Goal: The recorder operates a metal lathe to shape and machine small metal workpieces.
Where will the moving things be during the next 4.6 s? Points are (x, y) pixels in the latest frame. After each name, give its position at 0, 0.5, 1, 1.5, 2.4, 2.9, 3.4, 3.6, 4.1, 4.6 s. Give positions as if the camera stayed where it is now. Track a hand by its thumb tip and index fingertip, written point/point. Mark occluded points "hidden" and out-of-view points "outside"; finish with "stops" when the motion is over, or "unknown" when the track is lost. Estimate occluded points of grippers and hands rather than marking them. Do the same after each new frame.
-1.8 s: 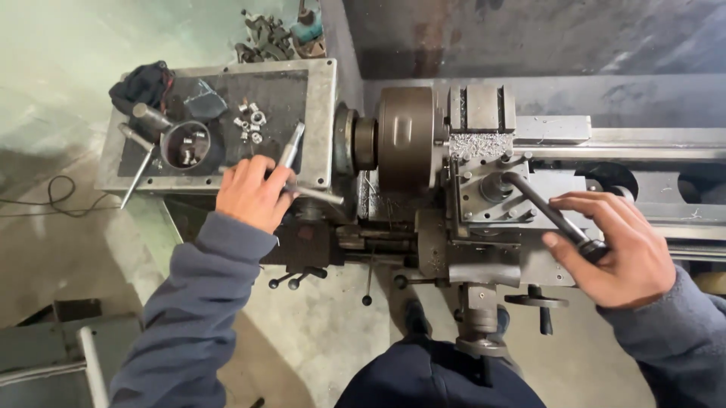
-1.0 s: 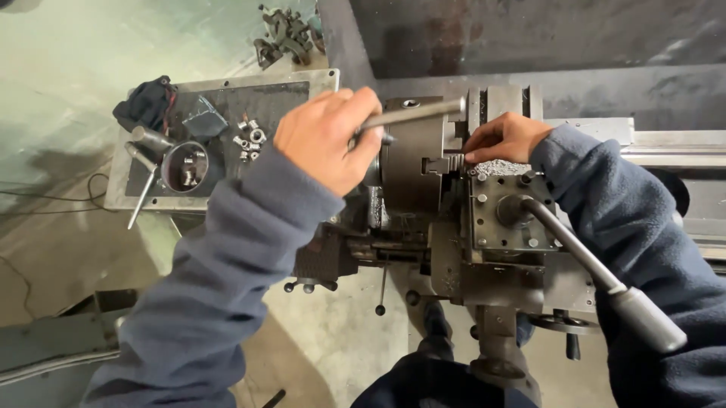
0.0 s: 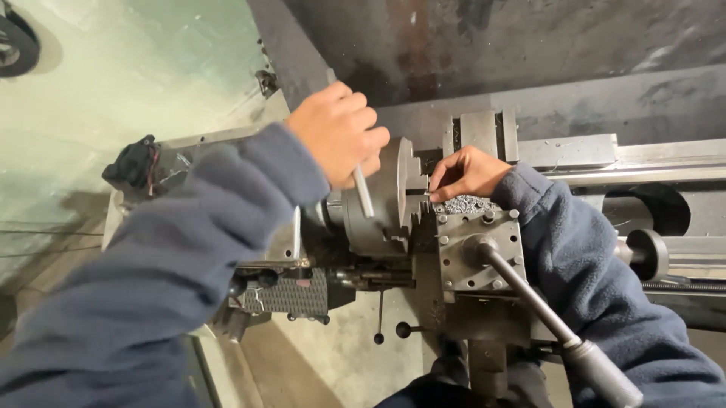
T-handle chuck key: (346, 142) (347, 140) (350, 111) (347, 124) (343, 150) (343, 150) (343, 150) (343, 150) (352, 140) (348, 142)
small metal workpiece: (428, 197) (430, 190) (436, 183) (411, 222) (330, 351) (337, 333) hidden hidden hidden hidden
small metal workpiece: hidden hidden hidden hidden hidden hidden (413, 264) (447, 244) (438, 201) (435, 209)
left hand: (373, 145)/(359, 140) (375, 139)/(355, 136) (366, 115)/(350, 113) (483, 264)/(460, 176) (168, 230)/(160, 226) (230, 225)/(224, 222) (365, 320)/(362, 307) (411, 281)/(412, 266) (383, 126)/(369, 116) (429, 169)/(399, 154)
right hand: (435, 198)/(433, 192) (437, 195)/(434, 190) (441, 186)/(436, 182) (428, 186)/(420, 171) (370, 331)/(368, 307) (367, 322)/(371, 300) (424, 270)/(409, 252) (458, 255)/(445, 237) (444, 204)/(441, 200) (445, 209)/(438, 203)

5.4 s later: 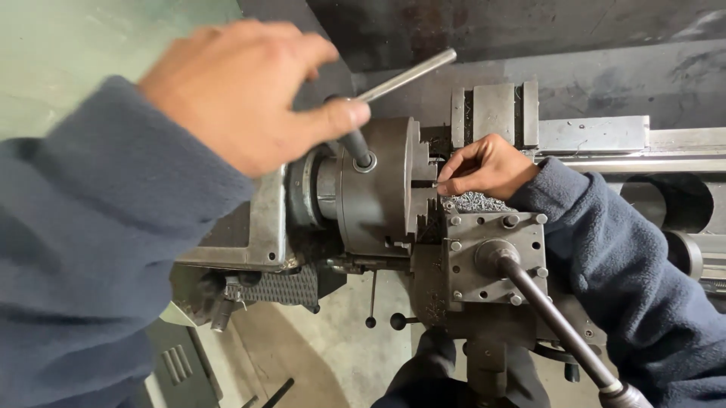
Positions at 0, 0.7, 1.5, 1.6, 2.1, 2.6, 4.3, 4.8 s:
T-handle chuck key: (340, 110) (354, 116) (371, 100) (377, 102) (382, 120) (370, 117) hidden hidden
thin lever with black ball knob: (371, 322) (371, 322) (371, 322) hidden hidden hidden (373, 299) (369, 297)
left hand: (343, 109)/(323, 60) (343, 131)/(332, 123) (323, 147)/(282, 105) (301, 159)/(276, 126) (360, 102)/(353, 82) (266, 236)/(282, 218) (386, 296)/(376, 289) (380, 292)/(372, 285)
right hand: (448, 190)/(442, 184) (448, 192)/(444, 185) (474, 144)/(473, 135) (478, 143)/(474, 132) (522, 131)/(526, 127) (319, 145)/(357, 101) unknown

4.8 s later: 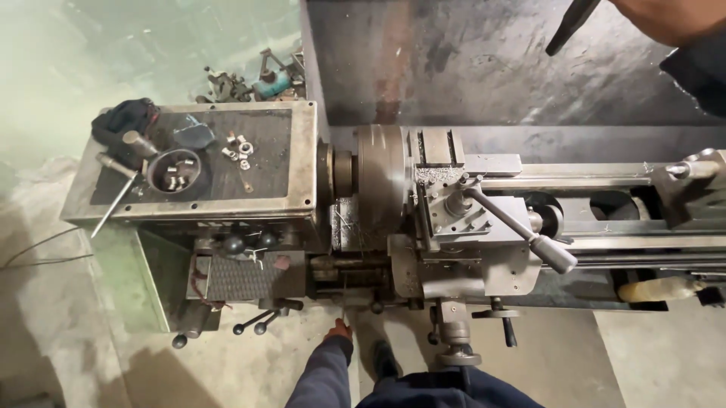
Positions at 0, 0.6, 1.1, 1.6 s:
T-handle chuck key: hidden outside (442, 104) (399, 101)
thin lever with black ball knob: (344, 326) (341, 329) (365, 336) (365, 336)
left hand: (352, 323)/(342, 320) (351, 329)/(340, 326) (344, 224)/(335, 208) (402, 115)/(380, 103)

